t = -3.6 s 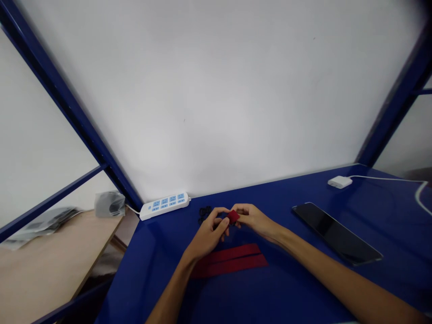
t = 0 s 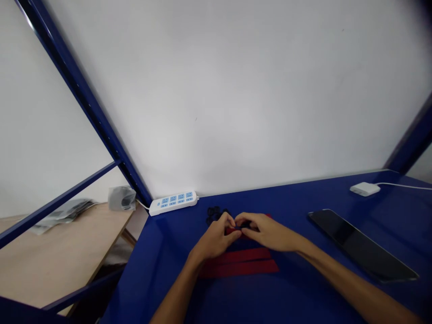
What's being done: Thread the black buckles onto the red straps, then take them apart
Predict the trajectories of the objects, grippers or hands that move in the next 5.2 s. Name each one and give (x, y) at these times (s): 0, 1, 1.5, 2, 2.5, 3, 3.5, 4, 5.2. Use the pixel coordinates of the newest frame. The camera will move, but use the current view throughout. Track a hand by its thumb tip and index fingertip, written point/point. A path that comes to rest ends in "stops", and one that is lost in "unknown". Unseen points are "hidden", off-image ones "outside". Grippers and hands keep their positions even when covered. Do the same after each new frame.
red strap: (232, 229) (236, 225) (235, 224) (237, 216) (236, 218) (235, 221) (238, 224) (232, 222) (239, 229)
black slider buckle: (238, 227) hidden hidden hidden hidden hidden hidden (242, 224) (249, 230)
left hand: (241, 232)/(236, 227) (210, 216)/(211, 213) (209, 212)/(210, 216) (233, 215)/(232, 221) (235, 219)/(232, 215) (238, 222)/(233, 222) (234, 218)/(233, 225) (225, 214)/(221, 218) (226, 212)/(226, 213)
right hand: (241, 227)/(240, 228) (235, 224)/(241, 229) (234, 221)/(241, 227) (237, 214)/(242, 221) (236, 216)/(240, 222) (236, 219)/(238, 224) (235, 230)/(230, 220) (232, 234)/(229, 217) (249, 236)/(249, 231)

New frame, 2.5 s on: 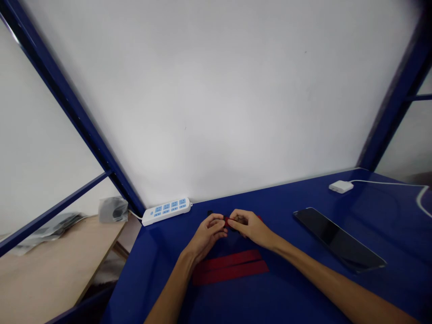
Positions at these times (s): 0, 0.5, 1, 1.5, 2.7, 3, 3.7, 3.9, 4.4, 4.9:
red strap: (227, 222) (226, 225) (230, 228) (223, 226) (230, 233) (225, 226) (226, 229) (228, 225) (229, 228) (227, 230)
black slider buckle: hidden hidden hidden (233, 227) (240, 233) hidden hidden hidden hidden hidden
black loop buckle: (224, 221) (221, 222) (217, 222) (213, 223) (217, 220) (222, 237) (223, 241) (224, 242) (227, 244) (230, 245)
left hand: (225, 223)/(224, 219) (228, 226)/(224, 227) (225, 223)/(225, 229) (216, 219)/(213, 223) (217, 217)/(218, 217) (223, 221)/(221, 217) (223, 221)/(222, 222) (224, 221)/(224, 216) (227, 226)/(229, 222) (225, 223)/(227, 220)
right hand: (227, 220)/(231, 226) (226, 223)/(229, 228) (227, 234)/(221, 225) (224, 238)/(221, 221) (240, 239)/(240, 234) (230, 227)/(227, 219) (226, 232)/(224, 223) (226, 230)/(223, 222) (228, 230)/(228, 227) (229, 224)/(226, 223)

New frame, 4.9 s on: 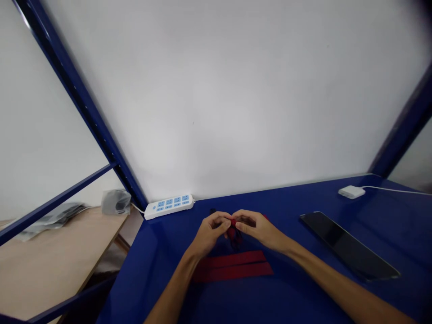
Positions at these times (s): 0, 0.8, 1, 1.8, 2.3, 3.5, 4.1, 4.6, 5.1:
red strap: (232, 229) (236, 229) (237, 231) (240, 228) (238, 232) (229, 224) (238, 223) (238, 220) (245, 232)
black slider buckle: hidden hidden hidden (232, 226) hidden hidden (232, 221) (231, 222) (235, 234)
black loop buckle: (235, 245) (245, 248) (247, 249) hidden hidden hidden hidden (224, 223) (226, 236)
left hand: (232, 222)/(232, 219) (231, 218)/(231, 222) (228, 216)/(229, 220) (230, 222)/(230, 220) (235, 222)/(228, 220) (228, 215)/(226, 213) (241, 226)/(239, 220) (236, 228)/(233, 221) (243, 243)/(234, 239)
right hand: (235, 224)/(231, 222) (238, 222)/(231, 222) (236, 223)/(230, 223) (231, 236)/(231, 225) (233, 238)/(232, 231) (236, 217)/(237, 228) (239, 215)/(244, 226) (242, 213)/(253, 225) (250, 227)/(264, 238)

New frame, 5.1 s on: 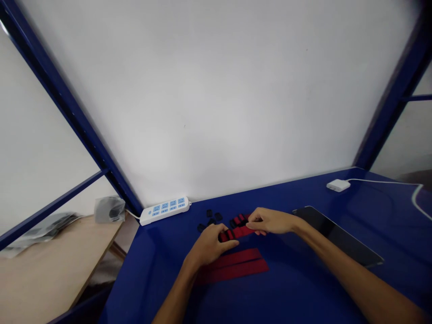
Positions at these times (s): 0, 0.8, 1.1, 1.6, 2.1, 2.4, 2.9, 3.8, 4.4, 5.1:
red strap: (240, 231) (251, 232) (250, 230) (248, 231) stops
red strap: (230, 258) (230, 258) (230, 258) (230, 258) (230, 258) (230, 258) (230, 258) (230, 258) (238, 233) (233, 223)
black slider buckle: (231, 234) (241, 232) (240, 231) hidden hidden hidden hidden hidden hidden hidden
black loop buckle: (222, 237) (233, 234) (229, 234) stops
black slider buckle: (201, 228) (201, 228) (201, 228) (201, 229) (203, 228) (207, 216) (205, 218) (234, 210) (241, 208) (230, 224)
left hand: (239, 242)/(230, 238) (231, 232)/(228, 230) (196, 215)/(196, 220) (206, 231)/(203, 226) (208, 230)/(206, 224) (209, 217)/(208, 208) (206, 216)/(208, 213) (236, 214)/(232, 211) (240, 232)/(239, 233) (226, 218)/(232, 218)
right hand: (244, 225)/(259, 235) (255, 228)/(269, 232) (252, 227)/(269, 229) (228, 233)/(235, 245) (230, 218)/(231, 227) (232, 216)/(234, 224) (234, 214)/(234, 221) (236, 209)/(240, 218) (240, 205)/(244, 213) (232, 219)/(237, 229)

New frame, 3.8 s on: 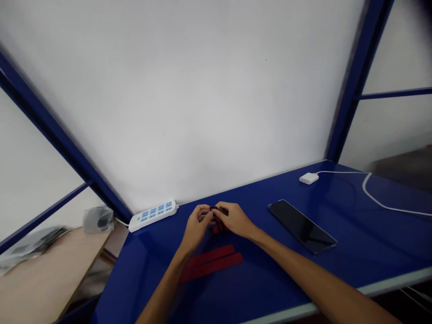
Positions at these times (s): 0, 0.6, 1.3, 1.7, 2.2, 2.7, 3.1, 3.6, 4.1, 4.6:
red strap: (209, 257) (214, 230) (208, 221) (206, 225) (204, 237) (202, 240) (205, 224) (204, 231) (219, 254) (203, 270)
black slider buckle: (213, 210) (218, 207) (207, 222) hidden hidden hidden (201, 224) (213, 221) (234, 238) hidden
left hand: (214, 213)/(212, 211) (217, 230)/(217, 231) (203, 218)/(210, 217) (205, 221)/(205, 224) (208, 225)/(205, 223) (207, 224)/(203, 220) (212, 228)/(208, 223) (203, 234)/(202, 228) (192, 229)/(192, 234) (197, 221)/(196, 219)
right hand: (214, 209)/(218, 216) (216, 204)/(222, 212) (209, 218)/(214, 226) (207, 220)/(214, 228) (207, 223)/(212, 229) (207, 230)/(210, 232) (209, 223)/(213, 225) (222, 213)/(225, 217) (241, 223)/(251, 227) (206, 262)/(204, 257)

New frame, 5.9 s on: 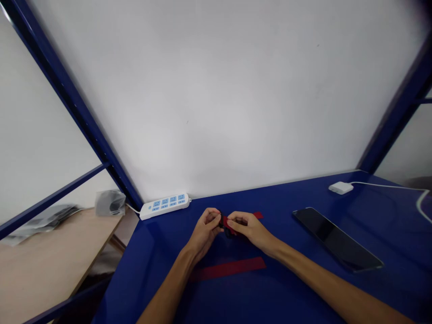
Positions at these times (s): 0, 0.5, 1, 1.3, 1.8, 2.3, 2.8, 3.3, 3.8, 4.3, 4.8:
red strap: (227, 224) (227, 224) (227, 227) (246, 238) (238, 235) (230, 228) (233, 227) (231, 220) (229, 226) (226, 222) (227, 219)
black slider buckle: hidden hidden hidden (265, 246) (257, 242) (248, 224) (248, 217) (249, 209) (246, 216) (241, 219) (244, 216)
black loop buckle: (221, 221) (222, 223) (220, 223) (219, 224) (216, 225) (210, 222) (225, 232) (211, 222) stops
left hand: (221, 215)/(219, 215) (223, 217)/(223, 224) (226, 222)/(228, 227) (222, 219)/(219, 220) (216, 220)/(215, 219) (207, 215)/(209, 214) (224, 226)/(228, 227) (210, 216)/(209, 217) (209, 215)/(209, 217) (210, 215)/(210, 215) (209, 217)/(214, 218)
right hand: (227, 220)/(228, 227) (226, 222)/(230, 230) (228, 221)/(230, 229) (246, 217)/(254, 226) (263, 254)/(259, 239) (247, 224)/(249, 227) (237, 219)/(249, 227) (252, 202)/(258, 211) (250, 217)/(246, 211) (242, 215)/(243, 214) (245, 209)/(243, 210)

